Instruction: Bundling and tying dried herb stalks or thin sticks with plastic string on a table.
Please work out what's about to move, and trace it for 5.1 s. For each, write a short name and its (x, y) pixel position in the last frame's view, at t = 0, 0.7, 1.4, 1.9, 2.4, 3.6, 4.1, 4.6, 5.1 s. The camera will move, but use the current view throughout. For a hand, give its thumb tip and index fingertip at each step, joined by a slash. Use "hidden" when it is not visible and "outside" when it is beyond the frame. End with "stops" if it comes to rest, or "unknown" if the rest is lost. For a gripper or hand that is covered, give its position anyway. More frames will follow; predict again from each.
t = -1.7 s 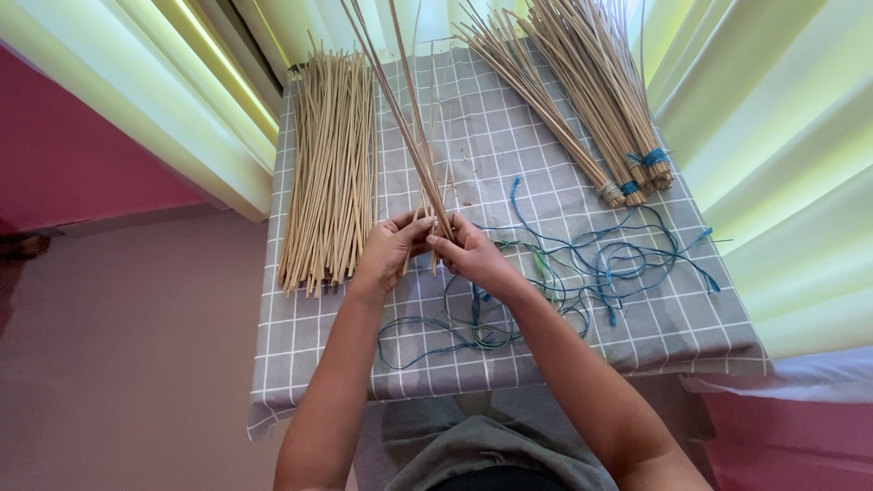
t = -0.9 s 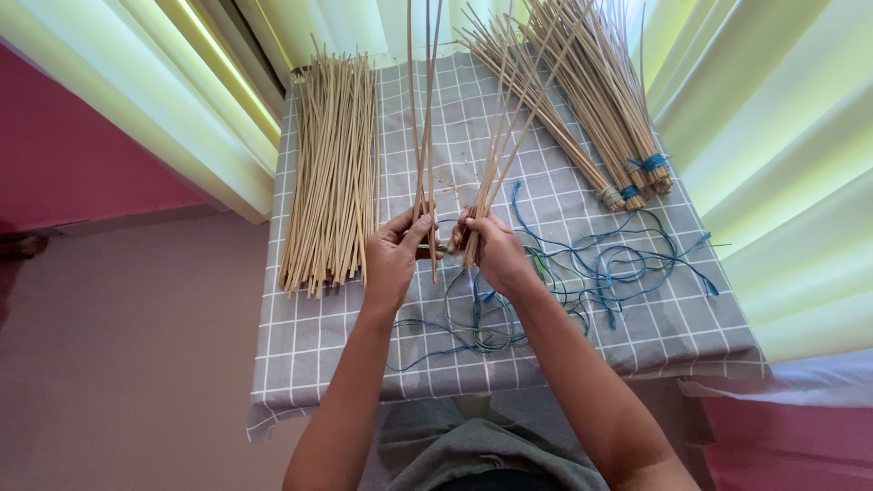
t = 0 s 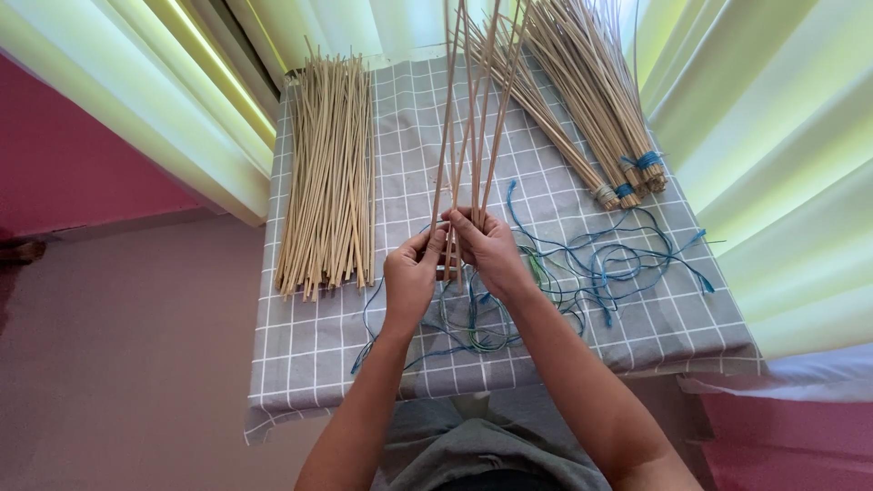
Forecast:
untied bunch of thin dried sticks: (469, 150) (471, 152) (459, 154) (434, 155) (254, 149) (429, 141) (435, 139) (454, 149) (466, 152)
left hand: (445, 229)/(448, 226) (380, 226)/(365, 230) (419, 215)/(423, 219) (432, 184)/(431, 177) (312, 142)/(343, 188) (365, 217)/(351, 228) (375, 219)/(374, 230) (452, 236)/(454, 241) (365, 208)/(346, 206)
right hand: (448, 208)/(442, 211) (464, 208)/(456, 217) (453, 212)/(443, 221) (446, 224)/(441, 249) (506, 191)/(460, 207) (455, 216)/(458, 243) (457, 217)/(450, 240) (451, 216)/(448, 228) (453, 216)/(452, 235)

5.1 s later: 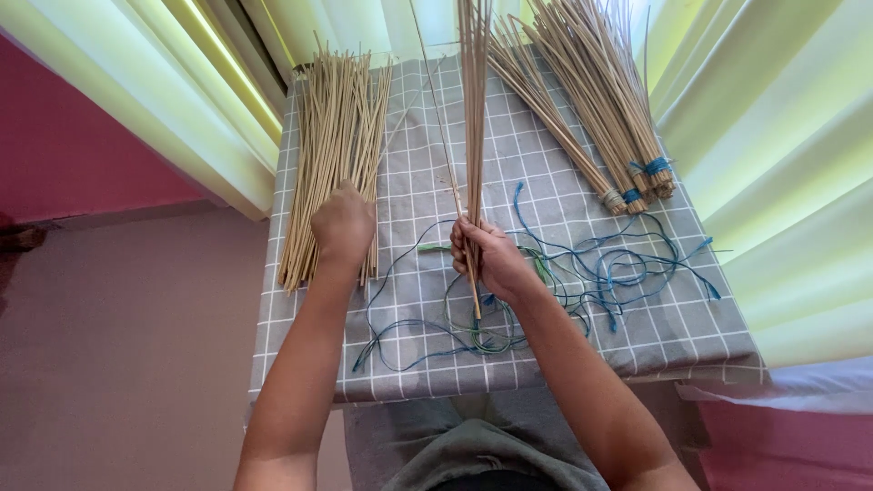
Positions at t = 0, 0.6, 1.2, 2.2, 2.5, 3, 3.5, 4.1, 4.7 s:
untied bunch of thin dried sticks: (475, 150) (492, 150) (482, 148) (472, 152) (457, 152) (476, 151) (472, 151) (497, 150) (488, 153)
left hand: (370, 204)/(351, 201) (385, 188)/(384, 194) (393, 218)/(378, 221) (443, 208)/(440, 209) (452, 205)/(447, 204) (386, 222)/(362, 219) (373, 222)/(365, 226) (405, 203)/(401, 203) (463, 233)/(455, 231)
right hand: (459, 215)/(457, 234) (478, 203)/(465, 219) (460, 212)/(455, 232) (450, 222)/(452, 226) (451, 222)/(456, 236) (461, 216)/(455, 226) (464, 214)/(457, 225) (482, 202)/(466, 217) (456, 212)/(450, 218)

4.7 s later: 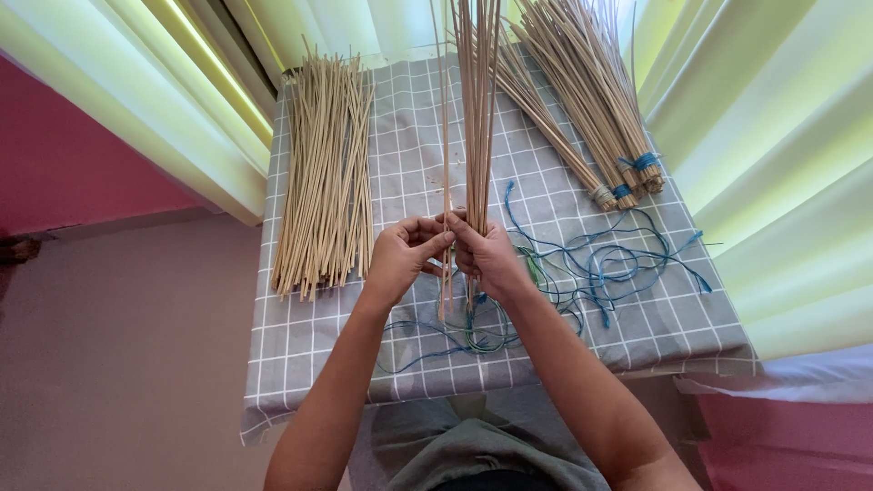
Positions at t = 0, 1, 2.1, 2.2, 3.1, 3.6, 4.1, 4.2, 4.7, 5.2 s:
untied bunch of thin dried sticks: (477, 153) (479, 154) (476, 157) (476, 158) (477, 156) (495, 155) (477, 159) stops
left hand: (455, 233)/(447, 231) (365, 206)/(360, 211) (426, 229)/(426, 238) (390, 220)/(385, 226) (367, 211)/(358, 219) (397, 214)/(396, 216) (450, 240)/(445, 240) (449, 238)/(444, 238) (370, 216)/(361, 222) (367, 216)/(357, 221)
right hand: (447, 213)/(441, 219) (462, 208)/(453, 218) (450, 212)/(443, 221) (452, 210)/(448, 219) (455, 212)/(449, 223) (474, 201)/(460, 213) (454, 212)/(448, 225) stops

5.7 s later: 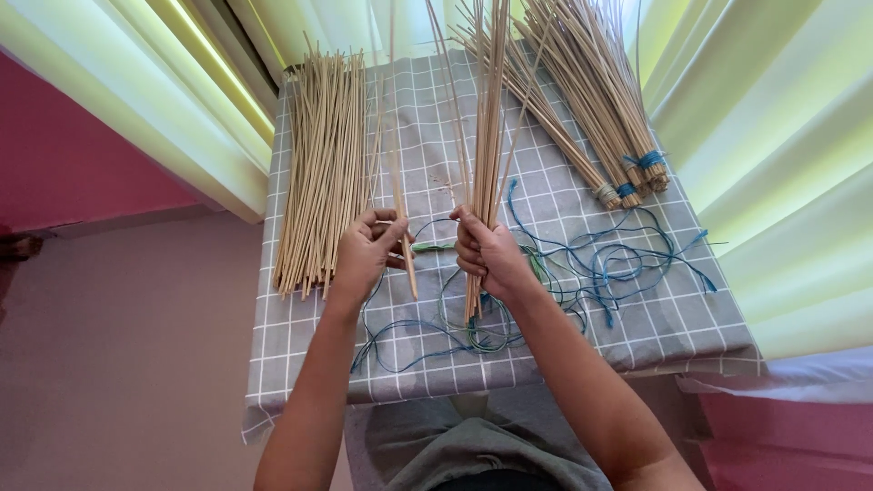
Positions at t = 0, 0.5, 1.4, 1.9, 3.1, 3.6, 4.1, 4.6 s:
left hand: (407, 221)/(401, 220) (447, 238)/(441, 239) (378, 222)/(362, 226) (403, 210)/(402, 209) (366, 219)/(354, 223) (376, 208)/(376, 213) (445, 237)/(443, 237) (425, 234)/(428, 240)
right hand: (464, 209)/(451, 215) (448, 218)/(446, 217) (453, 218)/(446, 230) (470, 205)/(455, 214) (454, 215)/(448, 223) (465, 207)/(457, 217) (462, 208)/(447, 211) (457, 211)/(450, 224)

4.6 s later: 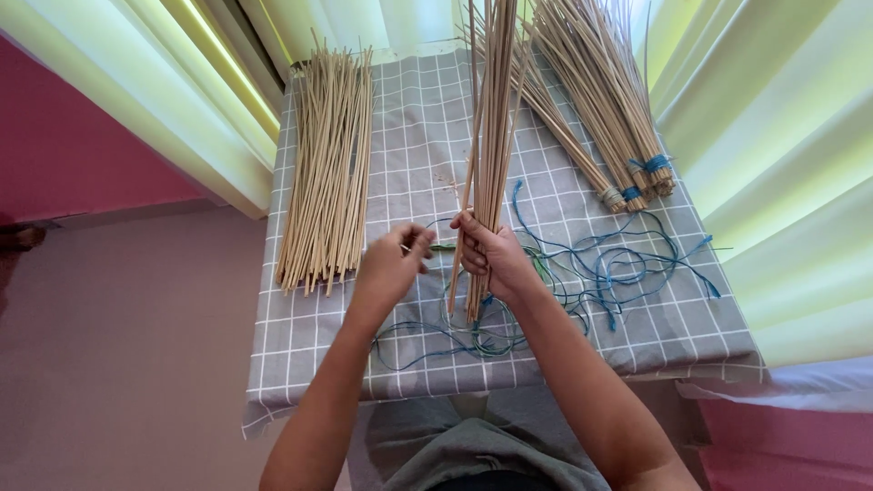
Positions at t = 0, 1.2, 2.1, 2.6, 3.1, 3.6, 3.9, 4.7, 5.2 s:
left hand: (429, 234)/(432, 240) (386, 203)/(387, 204) (458, 234)/(454, 238) (363, 220)/(344, 223) (372, 213)/(359, 222) (414, 217)/(420, 220) (444, 230)/(449, 231) (379, 218)/(370, 224) (369, 211)/(356, 216)
right hand: (462, 212)/(455, 225) (476, 205)/(466, 220) (454, 213)/(453, 218) (456, 216)/(451, 225) (462, 212)/(454, 222) (480, 204)/(464, 214) (464, 209)/(455, 212) (458, 213)/(450, 224) (457, 218)/(450, 230)

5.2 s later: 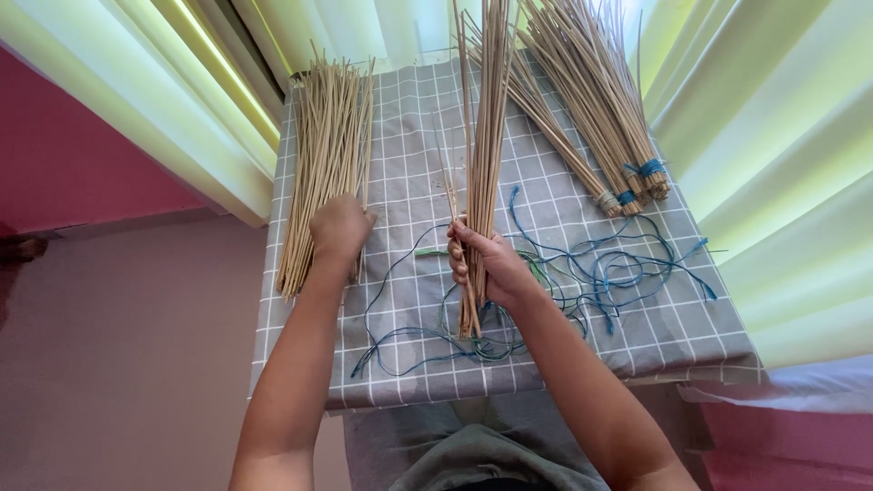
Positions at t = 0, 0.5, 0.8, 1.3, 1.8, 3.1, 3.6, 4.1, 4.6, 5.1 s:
untied bunch of thin dried sticks: (486, 164) (510, 165) (510, 167) (498, 167) stops
left hand: (369, 217)/(356, 222) (406, 207)/(401, 207) (447, 233)/(444, 232) (438, 241)/(438, 258) (354, 243)/(343, 248) (360, 212)/(351, 205) (354, 209)/(348, 208) (366, 189)/(363, 188) (352, 188)/(349, 191) (403, 179)/(399, 181)
right hand: (456, 223)/(449, 234) (475, 210)/(463, 216) (474, 210)/(457, 205) (466, 216)/(455, 224) stops

